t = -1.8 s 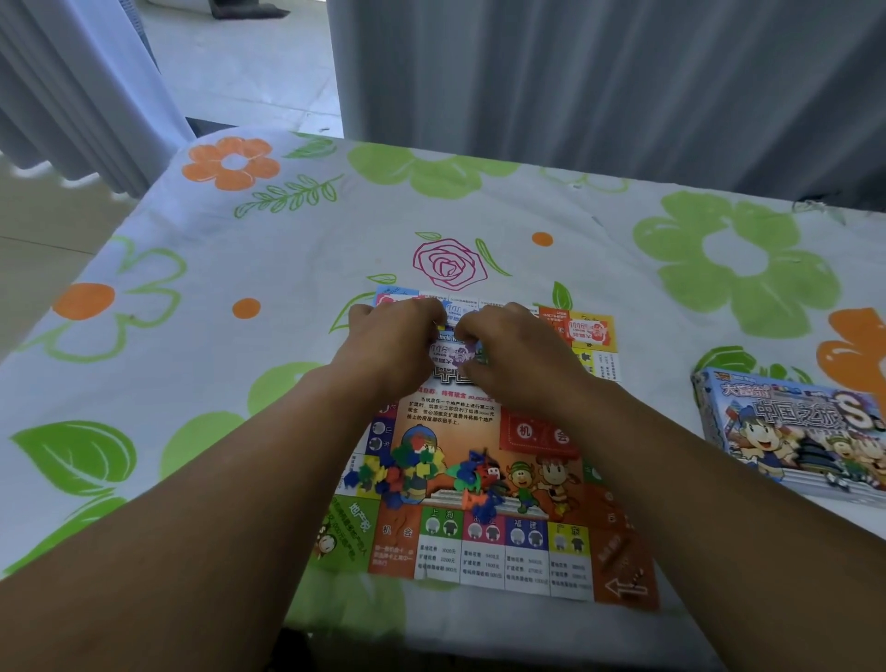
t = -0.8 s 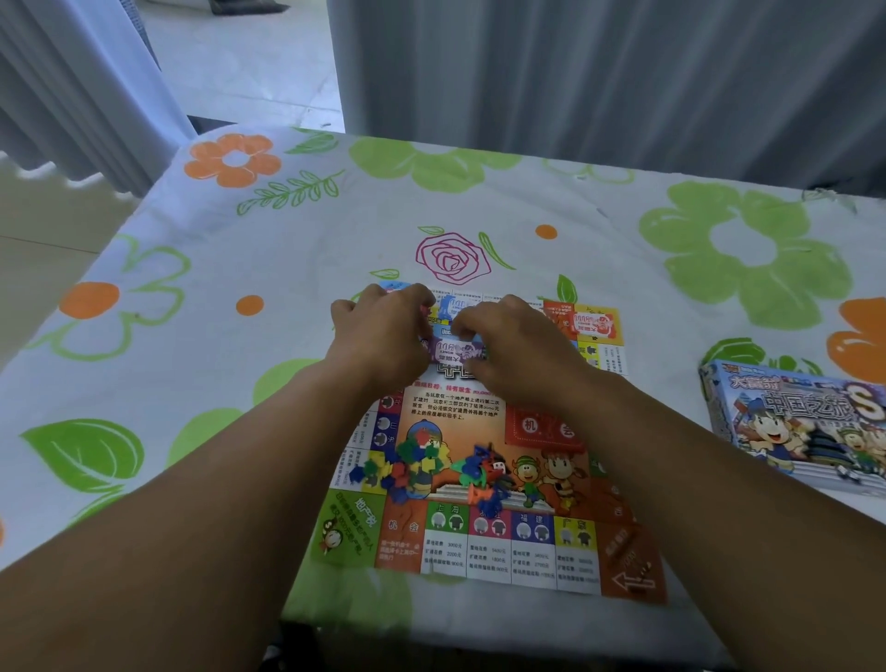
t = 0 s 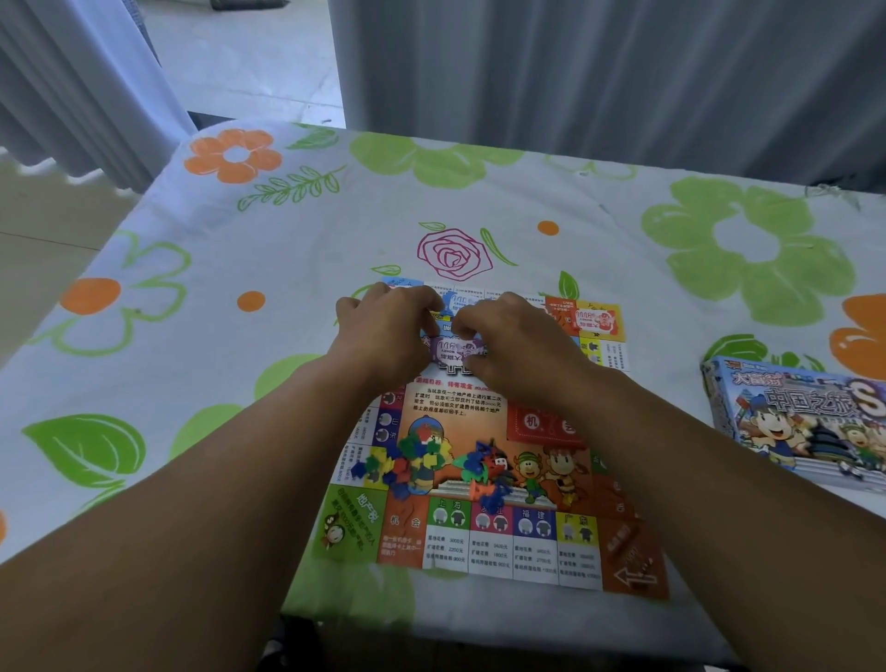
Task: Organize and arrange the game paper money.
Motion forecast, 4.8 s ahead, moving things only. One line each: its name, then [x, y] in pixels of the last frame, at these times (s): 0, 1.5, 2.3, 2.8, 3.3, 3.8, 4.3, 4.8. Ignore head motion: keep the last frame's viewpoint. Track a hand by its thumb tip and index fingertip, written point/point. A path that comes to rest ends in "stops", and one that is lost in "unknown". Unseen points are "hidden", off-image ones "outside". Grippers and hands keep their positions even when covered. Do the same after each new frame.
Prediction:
green paper money stack: hidden hidden [507, 355] [521, 350] [528, 359] stops
left hand: [433, 340]/[441, 294] [449, 343]/[449, 299] [450, 348]/[450, 301] [512, 357]/[510, 313] [509, 360]/[518, 318] [511, 362]/[518, 320] [505, 354]/[521, 318] [507, 352]/[522, 320]
right hand: [466, 349]/[458, 325] [484, 351]/[471, 319] [531, 347]/[515, 323] [527, 369]/[505, 319] [531, 371]/[525, 343] [542, 366]/[532, 337] [541, 365]/[531, 342] [541, 366]/[530, 346]

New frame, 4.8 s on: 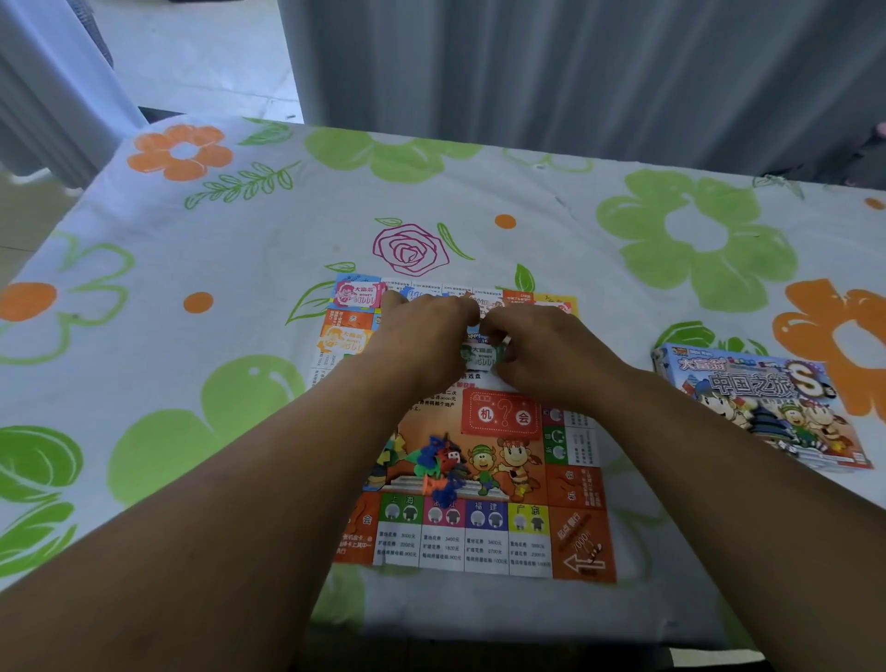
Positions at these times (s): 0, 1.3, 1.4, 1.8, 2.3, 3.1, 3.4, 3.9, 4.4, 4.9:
left hand: [461, 346]/[476, 314] [369, 334]/[406, 281] [371, 336]/[409, 281] [325, 369]/[362, 303] [338, 458]/[371, 401] [405, 527]/[395, 489] [420, 512]/[405, 473] [403, 494]/[390, 471] [341, 298]/[324, 269] [353, 301]/[330, 269]
right hand: [494, 359]/[484, 340] [525, 329]/[516, 318] [528, 328]/[515, 317] [507, 361]/[491, 344] [480, 435]/[469, 427] [412, 454]/[433, 435] [411, 446]/[426, 436] [407, 443]/[425, 434] [396, 314]/[399, 282] [373, 304]/[381, 255]

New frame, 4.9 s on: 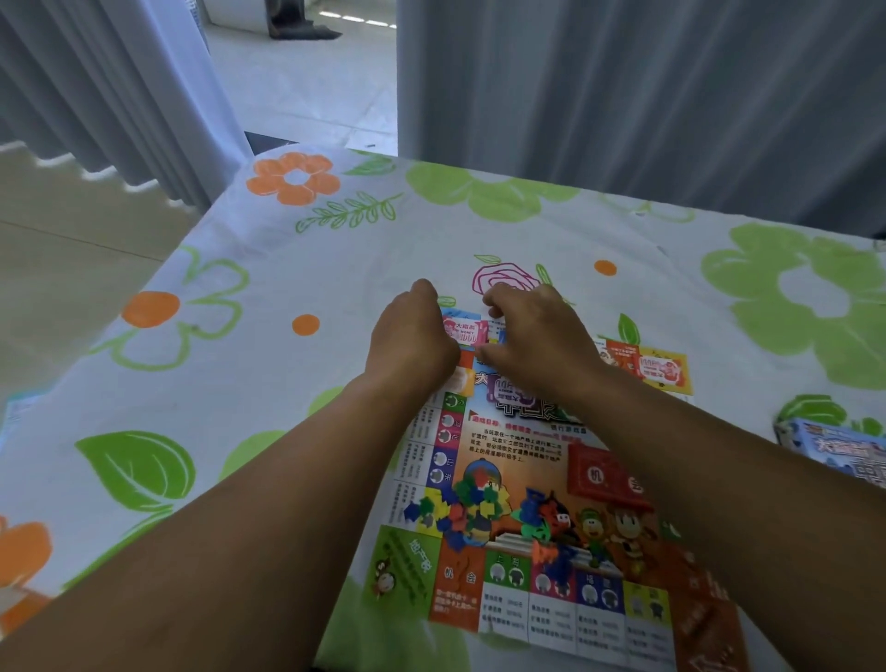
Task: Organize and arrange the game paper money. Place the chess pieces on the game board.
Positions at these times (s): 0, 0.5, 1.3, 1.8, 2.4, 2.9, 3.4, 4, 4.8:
dark red game piece: [556, 517] [556, 517] [556, 517] [556, 517] [556, 517] hidden hidden [676, 553] [687, 625]
left hand: [457, 338]/[436, 303] [461, 338]/[436, 300] [462, 335]/[437, 298] [450, 326]/[436, 277] [497, 549]/[514, 504] [507, 524]/[517, 478] [509, 526]/[523, 473] [562, 553]/[562, 492] [585, 549]/[575, 493]
right hand: [475, 342]/[487, 294] [472, 342]/[484, 306] [473, 343]/[482, 303] [567, 348]/[555, 314] [578, 542]/[560, 503] [529, 514]/[551, 498] [546, 491]/[554, 497] [680, 570]/[688, 575] [688, 601]/[694, 597]

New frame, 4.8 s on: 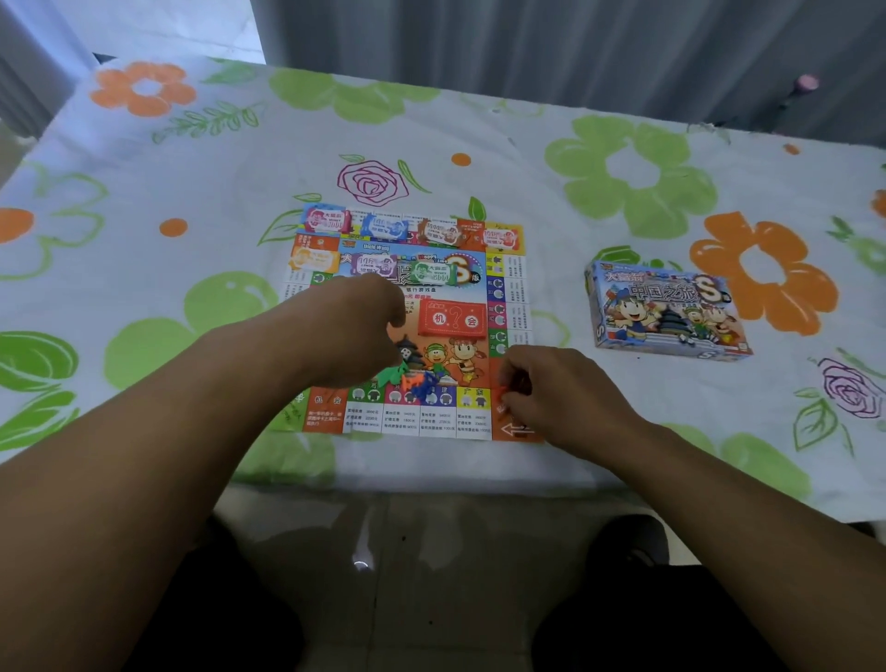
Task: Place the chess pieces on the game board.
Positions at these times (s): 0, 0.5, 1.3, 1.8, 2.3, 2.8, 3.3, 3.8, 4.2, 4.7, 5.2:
dark red game piece: [503, 407] [504, 405] hidden hidden [524, 421] [524, 421] [524, 421] hidden hidden hidden hidden
blue game piece: [424, 389] [424, 389] [424, 389] [432, 364] [442, 336] [487, 329] [531, 371] [525, 395] stops
left hand: [405, 350]/[405, 319] [410, 345]/[406, 311] [386, 328]/[397, 299] [387, 328]/[402, 300] [439, 330]/[441, 328] [493, 332]/[496, 329] [480, 325]/[492, 312] [459, 325]/[468, 310] [456, 326]/[468, 311] [385, 307]/[416, 298] [364, 302]/[387, 297]
right hand: [499, 389]/[504, 386] [496, 393]/[501, 389] [419, 378]/[424, 362] [429, 353]/[432, 359] [454, 332]/[450, 328] [498, 344]/[496, 334] [530, 372]/[527, 366] [523, 398]/[525, 394] [521, 401]/[522, 383] [443, 361]/[444, 346] [412, 374]/[420, 369]

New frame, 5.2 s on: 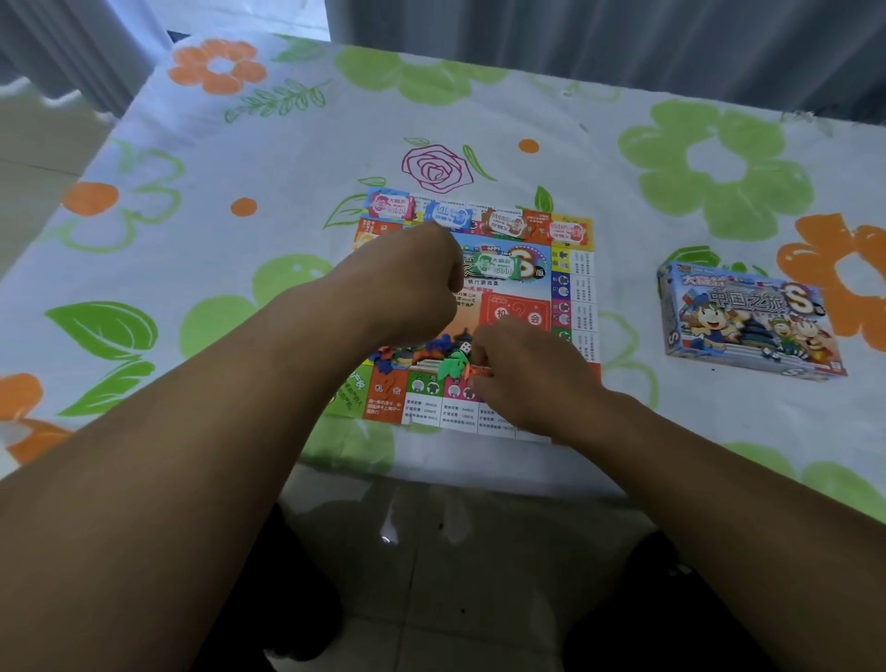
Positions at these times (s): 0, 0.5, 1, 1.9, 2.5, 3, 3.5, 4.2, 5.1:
orange game piece: [475, 371] [491, 358] [569, 398] [568, 415] [565, 416] hidden hidden hidden [567, 417]
green game piece: [453, 366] [453, 366] [453, 366] [453, 366] [453, 366] [453, 366] [453, 366] hidden [594, 387]
left hand: [432, 294]/[455, 289] [456, 303]/[478, 292] [487, 329]/[509, 315] [502, 331]/[507, 314] [503, 329]/[506, 310] [444, 311]/[472, 296] [405, 294]/[434, 287] [412, 296]/[437, 286] [500, 327]/[523, 315]
right hand: [471, 369]/[480, 364] [492, 354]/[503, 356] [578, 381]/[561, 377] [558, 408]/[562, 395] [560, 410]/[564, 400] [499, 356]/[487, 336] [451, 365]/[429, 338] [436, 371]/[418, 344] [607, 374]/[601, 374]

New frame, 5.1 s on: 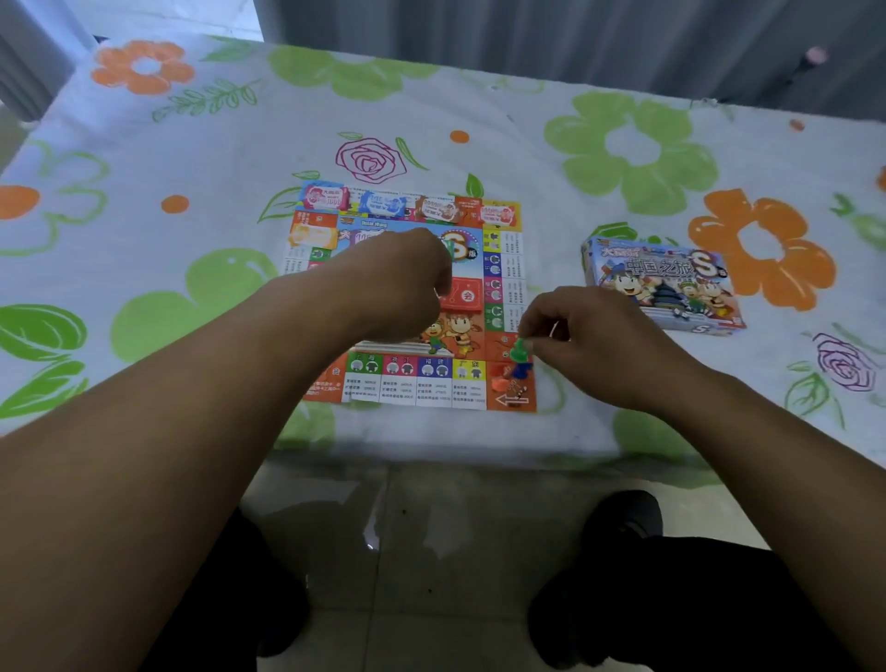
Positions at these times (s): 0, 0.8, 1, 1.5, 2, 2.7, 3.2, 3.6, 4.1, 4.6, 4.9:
green game piece: [519, 352] [522, 383] [521, 383] [522, 385] [522, 385] [522, 385] [522, 385] [522, 385] [522, 385] hidden hidden
blue game piece: hidden hidden hidden hidden [376, 324] [401, 320] [420, 317] [459, 325] [486, 358] [514, 391] [512, 396]
left hand: [425, 300]/[448, 289] [422, 293]/[443, 283] [420, 291]/[441, 281] [414, 286]/[435, 276] [330, 283]/[361, 268] [310, 275]/[339, 261] [361, 276]/[386, 265] [401, 289]/[425, 272] [419, 285]/[445, 272] [422, 298]/[449, 285] [430, 305]/[453, 291]
right hand: [527, 338]/[522, 338] [517, 368]/[524, 369] [519, 367]/[526, 370] [523, 355]/[528, 351] [392, 313]/[394, 305] [361, 319]/[362, 315] [422, 312]/[426, 314] [458, 317]/[462, 315] [522, 362]/[497, 361] [518, 382]/[522, 378] [514, 386]/[527, 385]

